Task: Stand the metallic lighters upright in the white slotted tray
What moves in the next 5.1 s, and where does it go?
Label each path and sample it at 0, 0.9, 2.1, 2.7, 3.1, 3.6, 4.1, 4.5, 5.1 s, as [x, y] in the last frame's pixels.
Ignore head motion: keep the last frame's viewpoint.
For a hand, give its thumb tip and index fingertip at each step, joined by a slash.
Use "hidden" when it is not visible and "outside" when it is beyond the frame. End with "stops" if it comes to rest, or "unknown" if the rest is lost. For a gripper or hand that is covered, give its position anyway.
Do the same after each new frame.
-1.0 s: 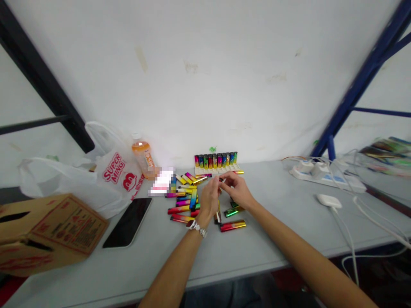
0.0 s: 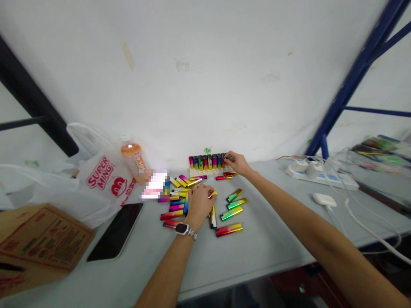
magenta and gold metallic lighter: [212, 194] [212, 185] [207, 188] [204, 188] [205, 187] [214, 176] [210, 164] stops
gold metallic lighter: [195, 182] [195, 182] [195, 182] [195, 182] [195, 182] [195, 182] [198, 184] [201, 185] [205, 187]
left hand: [215, 194]/[215, 193] [217, 182]/[218, 180] [210, 179]/[215, 188] [202, 178]/[210, 193] [199, 177]/[211, 192] [208, 180]/[210, 176] [198, 187]/[201, 182] [198, 187]/[200, 183] [206, 188]/[206, 185]
right hand: [225, 161]/[224, 160] [225, 162]/[222, 155] [221, 179]/[219, 184] [220, 180]/[219, 185] [217, 181]/[217, 185] [214, 173]/[215, 169] [210, 164]/[209, 165] [211, 162]/[209, 163] [212, 168]/[209, 160]

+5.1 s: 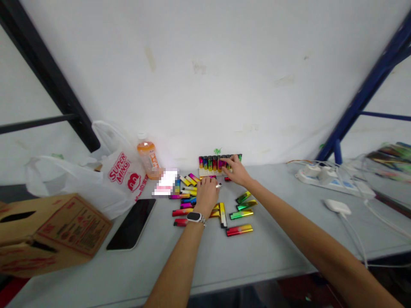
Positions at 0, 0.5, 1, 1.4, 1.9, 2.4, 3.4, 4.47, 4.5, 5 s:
gold metallic lighter: [216, 186] [225, 176] [221, 185] [220, 184] [221, 183] [221, 175] [215, 165] stops
purple and gold metallic lighter: [209, 178] [209, 178] [209, 178] [209, 178] [209, 178] [209, 178] [212, 177] [222, 186] stops
left hand: [217, 187]/[216, 184] [228, 179]/[227, 177] [218, 177]/[224, 191] [215, 174]/[223, 191] [213, 174]/[225, 187] [214, 181]/[216, 175] [211, 181]/[213, 179] [217, 177]/[224, 192] [217, 176]/[224, 192] unknown
right hand: [224, 167]/[220, 160] [236, 174]/[233, 172] [231, 179]/[228, 179] [229, 180]/[227, 180] [224, 181]/[226, 179] [222, 171]/[224, 168] [216, 164]/[213, 161] [231, 175]/[229, 184] [231, 175]/[230, 185] [226, 178]/[229, 183]

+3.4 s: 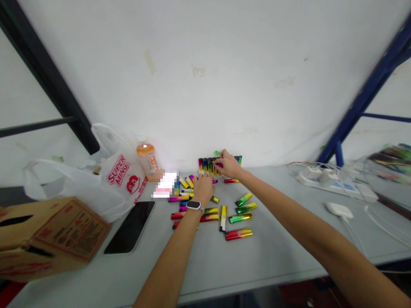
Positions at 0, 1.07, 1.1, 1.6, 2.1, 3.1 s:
purple and gold metallic lighter: [211, 181] [220, 190] [220, 190] [222, 190] [226, 184] [221, 168]
left hand: [210, 183]/[212, 182] [217, 180]/[223, 195] [217, 180]/[223, 196] unknown
right hand: [215, 166]/[213, 163] [231, 178]/[229, 188] [231, 178]/[229, 188] [225, 181]/[228, 186] [227, 178]/[227, 176] [225, 172]/[221, 164]

